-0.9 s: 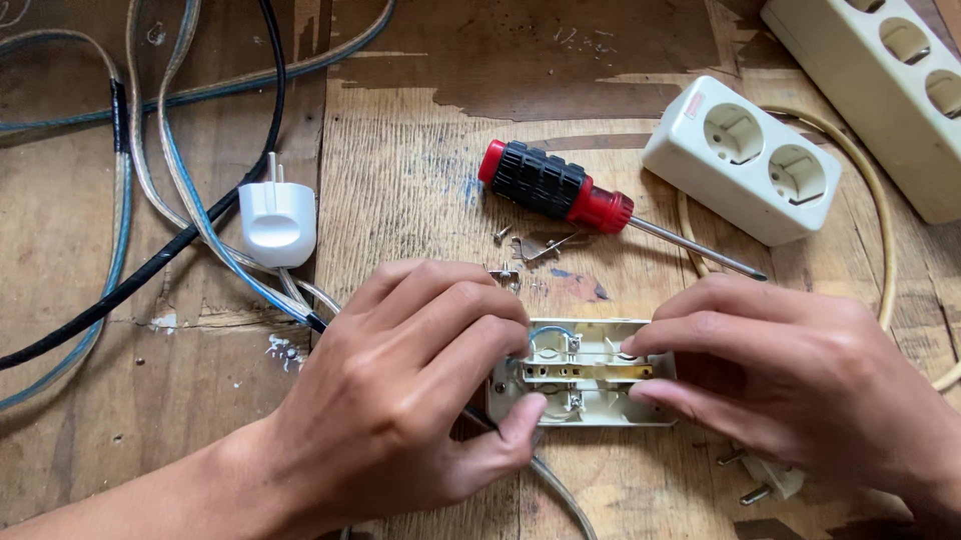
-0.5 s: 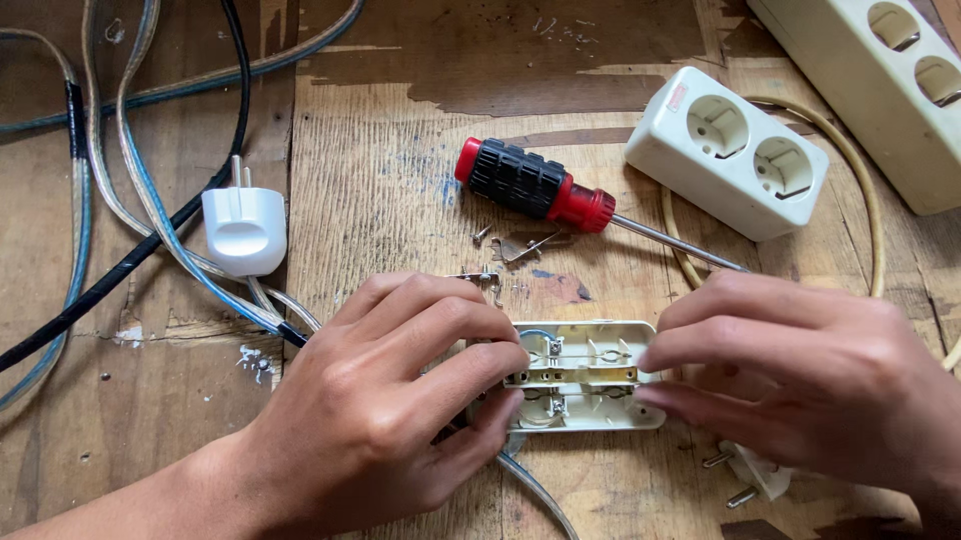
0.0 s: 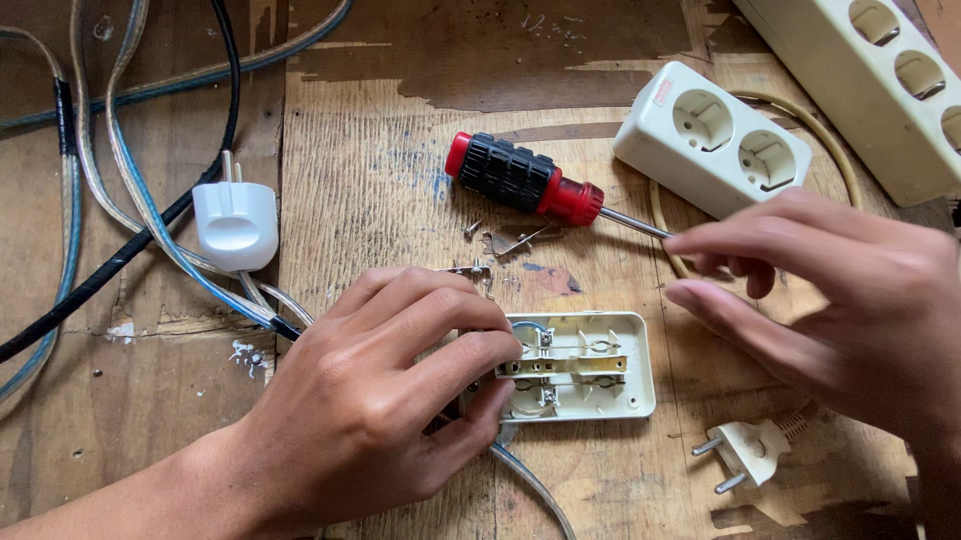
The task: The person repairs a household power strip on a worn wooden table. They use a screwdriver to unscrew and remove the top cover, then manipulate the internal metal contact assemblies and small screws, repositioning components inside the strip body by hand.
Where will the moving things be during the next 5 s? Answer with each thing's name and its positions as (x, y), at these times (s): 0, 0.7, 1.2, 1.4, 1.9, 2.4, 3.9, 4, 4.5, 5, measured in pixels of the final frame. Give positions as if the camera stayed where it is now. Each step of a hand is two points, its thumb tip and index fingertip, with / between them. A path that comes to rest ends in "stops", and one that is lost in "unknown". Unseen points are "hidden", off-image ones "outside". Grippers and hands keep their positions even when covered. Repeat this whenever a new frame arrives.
red and black screwdriver: (571, 199) (582, 190) outside (927, 268) (907, 305) (902, 307) (901, 323) (897, 326) (902, 335) (901, 342)
left hand: (496, 388)/(503, 354) (505, 381)/(507, 345) (511, 383)/(527, 347) (505, 385)/(517, 350) (499, 391)/(493, 374) stops
right hand: (686, 292)/(682, 250) (653, 218)/(666, 204) (754, 310)/(765, 279) (723, 342)/(734, 309) (705, 352)/(723, 328) (705, 354)/(720, 328) (703, 361)/(715, 333) (699, 360)/(714, 333) (699, 369)/(714, 342) (704, 371)/(719, 348)

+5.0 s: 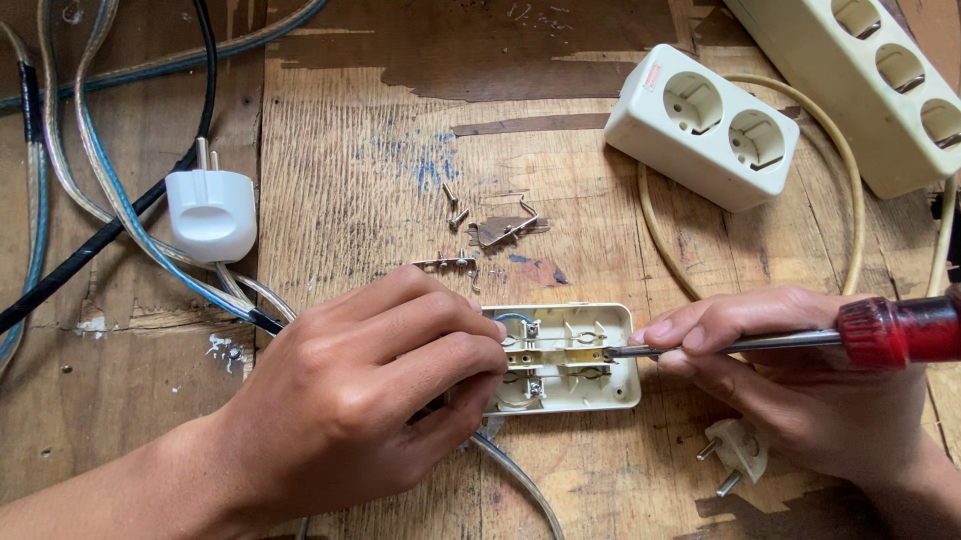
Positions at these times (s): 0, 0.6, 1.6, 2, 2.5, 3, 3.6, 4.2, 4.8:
red and black screwdriver: (878, 332) (879, 366) (877, 390) (950, 221) (679, 183) (659, 172) (681, 164) stops
silver metal contact assembly: (446, 262) (446, 262) (446, 262) (446, 262) (446, 262) (446, 262) (451, 236) (436, 239) (457, 242)
left hand: (486, 384)/(484, 366) (493, 389)/(482, 379) (483, 391)/(494, 343) (482, 379)/(505, 340) (490, 360)/(511, 341) (492, 349)/(494, 325) (408, 250)/(445, 226) (412, 259)/(437, 223) (457, 252)/(457, 228)
right hand: (689, 363)/(703, 340) (690, 374)/(694, 357) (687, 376)/(694, 370) (752, 283)/(754, 253) (698, 235)/(701, 217) (687, 226)/(696, 203) (547, 215)/(539, 182) (474, 249)/(474, 228) (487, 255)/(488, 230)

